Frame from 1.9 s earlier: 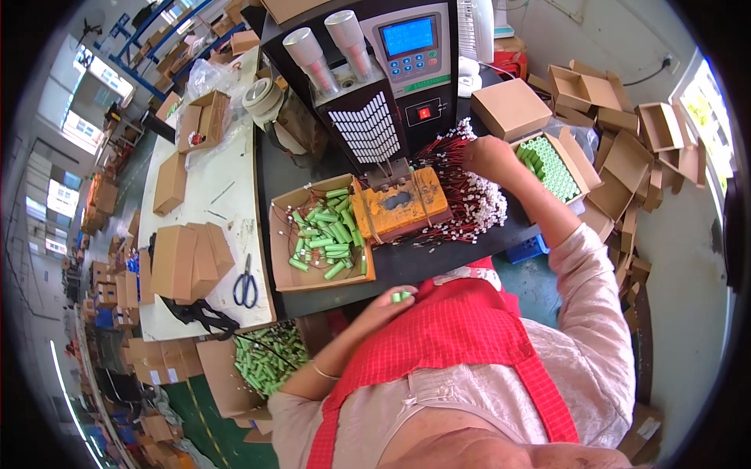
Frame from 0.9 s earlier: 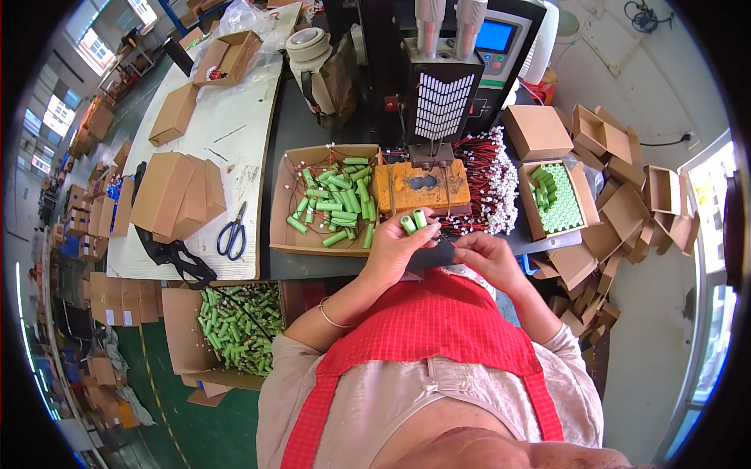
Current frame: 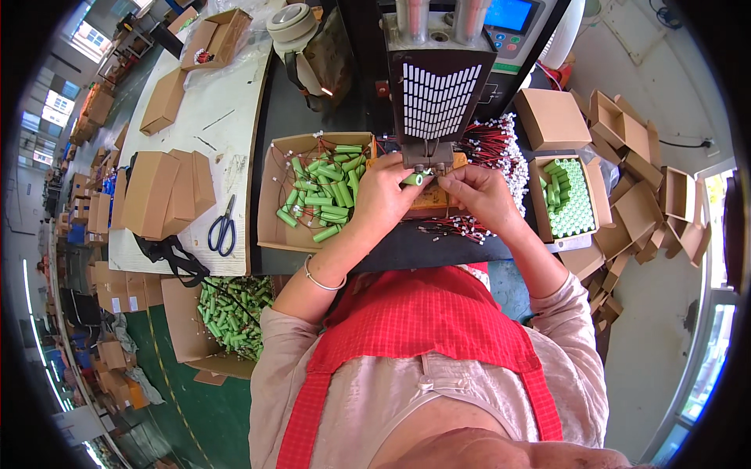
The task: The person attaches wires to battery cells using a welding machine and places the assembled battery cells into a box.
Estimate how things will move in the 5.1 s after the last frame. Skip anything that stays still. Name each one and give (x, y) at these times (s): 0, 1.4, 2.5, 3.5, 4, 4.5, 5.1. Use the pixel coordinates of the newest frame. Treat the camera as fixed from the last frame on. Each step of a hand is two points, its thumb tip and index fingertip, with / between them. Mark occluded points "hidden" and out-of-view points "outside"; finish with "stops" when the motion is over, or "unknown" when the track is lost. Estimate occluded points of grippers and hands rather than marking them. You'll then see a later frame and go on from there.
bunch of green battery cells: (413, 179) (332, 170) (390, 180) (418, 174) (413, 186) (419, 177) (361, 164)
red and black connector wire: hidden hidden (500, 132) (443, 182) (433, 199) (433, 182) hidden
left hand: (427, 180)/(424, 167) (346, 167)/(341, 150) (400, 187)/(399, 169) (421, 184)/(418, 171) (416, 195)/(414, 178) (416, 188)/(413, 170) (366, 175)/(359, 156)
right hand: (444, 182)/(444, 186) (504, 158)/(503, 152) (509, 139)/(509, 138) (459, 186)/(454, 200) (451, 207)/(451, 204) (440, 183)/(437, 184) (470, 184)/(471, 168)

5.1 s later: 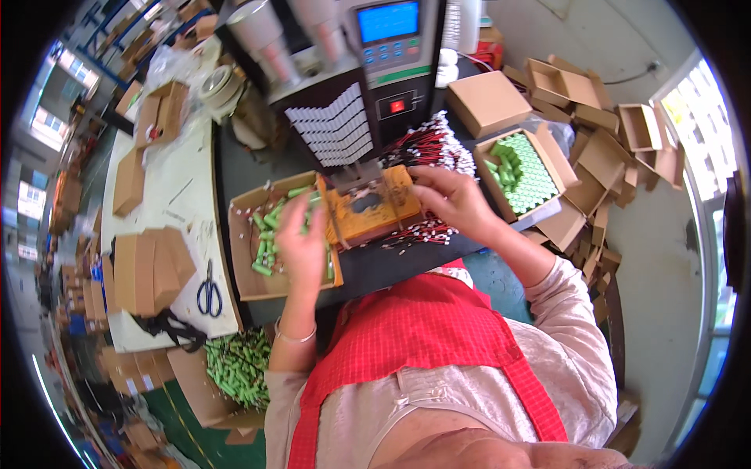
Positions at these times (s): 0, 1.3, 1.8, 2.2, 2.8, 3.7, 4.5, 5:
bunch of green battery cells: hidden hidden hidden hidden (487, 254) (376, 214) (360, 207) (361, 205)
red and black connector wire: hidden hidden hidden hidden hidden (459, 218) (382, 198) (377, 193)
left hand: (319, 211)/(309, 195) (512, 221)/(513, 209) (506, 222)/(509, 209) (504, 181)/(506, 171) (505, 269)/(507, 265) (404, 212)/(399, 198) (375, 205)/(361, 195) (371, 202)/(365, 192)
right hand: (417, 191)/(415, 176) (491, 150)/(494, 146) (482, 160)/(482, 153) (498, 139)/(501, 139) (475, 197)/(474, 189) (471, 216)/(468, 218) (390, 198)/(392, 204) (384, 191)/(384, 201)

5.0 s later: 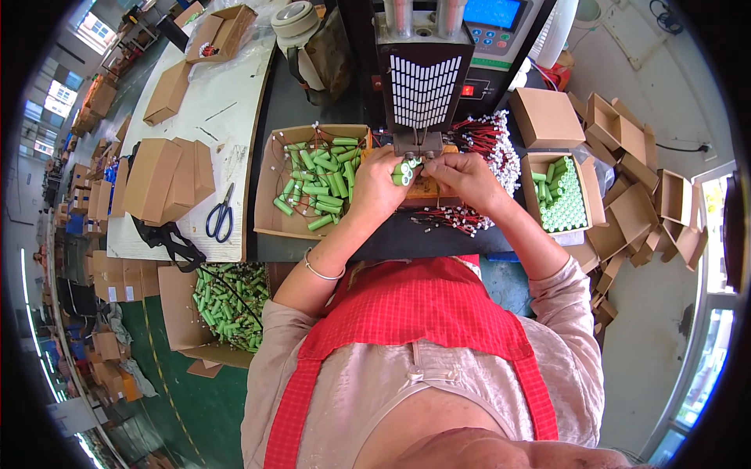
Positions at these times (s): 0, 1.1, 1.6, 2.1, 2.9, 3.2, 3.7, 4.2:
bunch of green battery cells: (404, 172) (386, 175) (397, 176) (318, 175) (360, 181) (395, 173) stops
red and black connector wire: hidden hidden hidden hidden (489, 159) (468, 192) (439, 179) (438, 184)
left hand: (414, 173)/(411, 161) (406, 180)/(401, 164) (408, 175)/(400, 167) (339, 173)/(330, 164) (384, 184)/(383, 168) (410, 177)/(400, 160) (410, 178)/(405, 164) (407, 179)/(401, 167)
right hand: (430, 166)/(426, 175) (441, 176)/(440, 167) (430, 173)/(430, 165) (476, 166)/(476, 159) (497, 165)/(497, 164) (480, 199)/(480, 198) (461, 196)/(465, 190) (459, 197)/(461, 193)

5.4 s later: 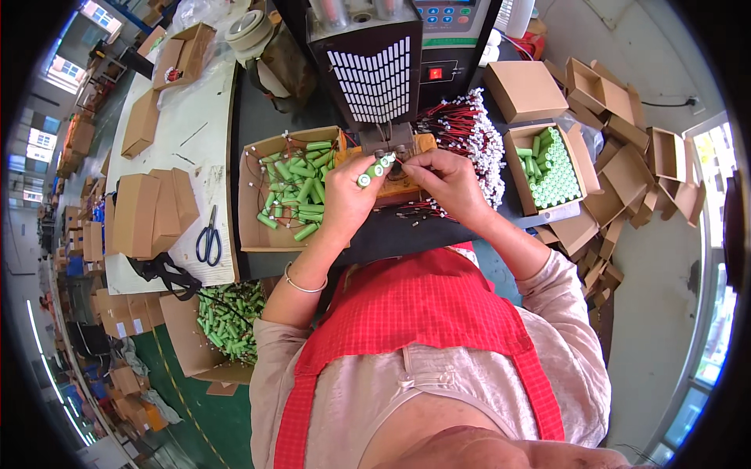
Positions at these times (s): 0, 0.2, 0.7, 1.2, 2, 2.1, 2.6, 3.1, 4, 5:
bunch of green battery cells: (374, 171) (327, 170) (290, 194) (380, 168) (376, 170) (370, 176) (367, 170) (377, 169) (276, 190) (389, 172)
red and black connector wire: hidden hidden (463, 131) (438, 178) (421, 175) (420, 182) (408, 181) (404, 166) hidden hidden
red and black connector wire: hidden hidden hidden hidden hidden hidden hidden hidden (470, 132) (453, 197)
left hand: (384, 171)/(377, 162) (345, 168)/(339, 155) (302, 195)/(297, 181) (394, 173)/(384, 159) (390, 173)/(385, 160) (389, 182)/(387, 168) (384, 177)/(382, 162) (389, 168)/(383, 158) (286, 191)/(280, 175) (411, 177)/(407, 159)
right hand: (412, 169)/(412, 164) (453, 149)/(451, 140) (471, 136)/(475, 134) (459, 188)/(463, 185) (444, 185)/(446, 182) (441, 189)/(443, 188) (422, 193)/(420, 190) (416, 175)/(418, 173) (477, 134)/(480, 134) (473, 204)/(470, 201)

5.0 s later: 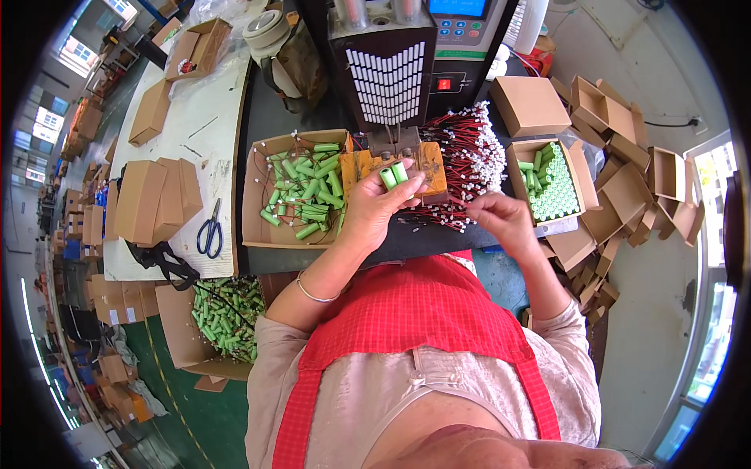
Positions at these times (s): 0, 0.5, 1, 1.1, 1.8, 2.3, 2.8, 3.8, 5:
bunch of green battery cells: (393, 176) (387, 178) (386, 168) (386, 169) (382, 171) (341, 168) (307, 190) (395, 169) (394, 163)
red and black connector wire: (454, 204) (416, 170) (407, 161) (408, 162) (408, 164) hidden hidden hidden hidden
red and black connector wire: hidden hidden hidden hidden hidden hidden (494, 144) (413, 173) (409, 161)
left hand: (414, 181)/(411, 165) (404, 184)/(397, 166) (397, 171)/(393, 159) (395, 171)/(392, 158) (394, 177)/(390, 164) (356, 171)/(350, 157) (319, 194)/(318, 177) (398, 178)/(393, 159) (394, 175)/(390, 159)
right hand: (473, 212)/(470, 209) (426, 177)/(426, 182) (410, 166)/(412, 172) (414, 168)/(414, 172) (415, 163)/(414, 172) (442, 159)/(437, 158) (499, 151)/(503, 150) (420, 175)/(421, 184) (413, 160)/(412, 168)

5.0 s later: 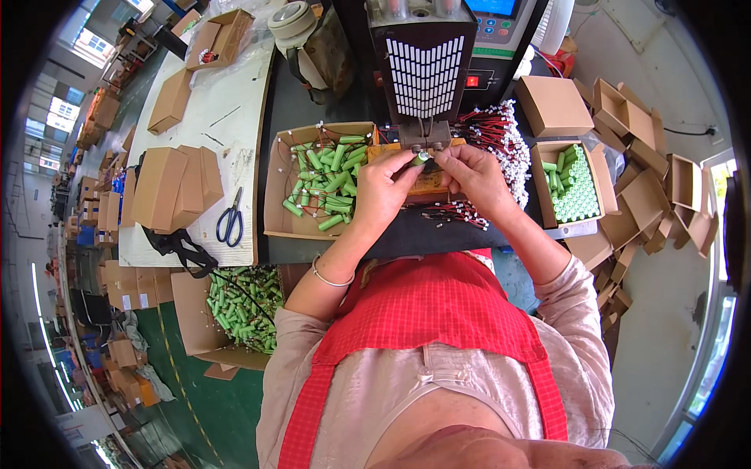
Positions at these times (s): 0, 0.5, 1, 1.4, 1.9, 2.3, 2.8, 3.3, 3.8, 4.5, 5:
bunch of green battery cells: (420, 157) (379, 155) hidden hidden hidden hidden hidden hidden hidden hidden hidden
bunch of green battery cells: hidden hidden hidden hidden hidden hidden hidden hidden hidden (519, 242) (456, 195)
red and black connector wire: hidden hidden hidden hidden hidden hidden hidden hidden hidden (508, 134) (537, 146)
left hand: (419, 169)/(416, 153) (384, 165)/(379, 147) (312, 197)/(305, 188) (318, 198)/(316, 189) (317, 199)/(314, 191) (382, 233)/(386, 232) (547, 230)/(556, 215) (543, 218)/(549, 205) (575, 201)/(579, 184) (534, 252)/(533, 250) (478, 202)/(475, 191)
right hand: (440, 155)/(438, 164) (474, 157)/(470, 147) (654, 360)/(663, 357) (645, 352)/(651, 348) (627, 405)/(636, 399) (648, 293)/(659, 279) (555, 162)/(562, 157) (541, 153)/(540, 151) (567, 173)/(566, 170) (513, 138)/(515, 138) (544, 168)/(541, 160)

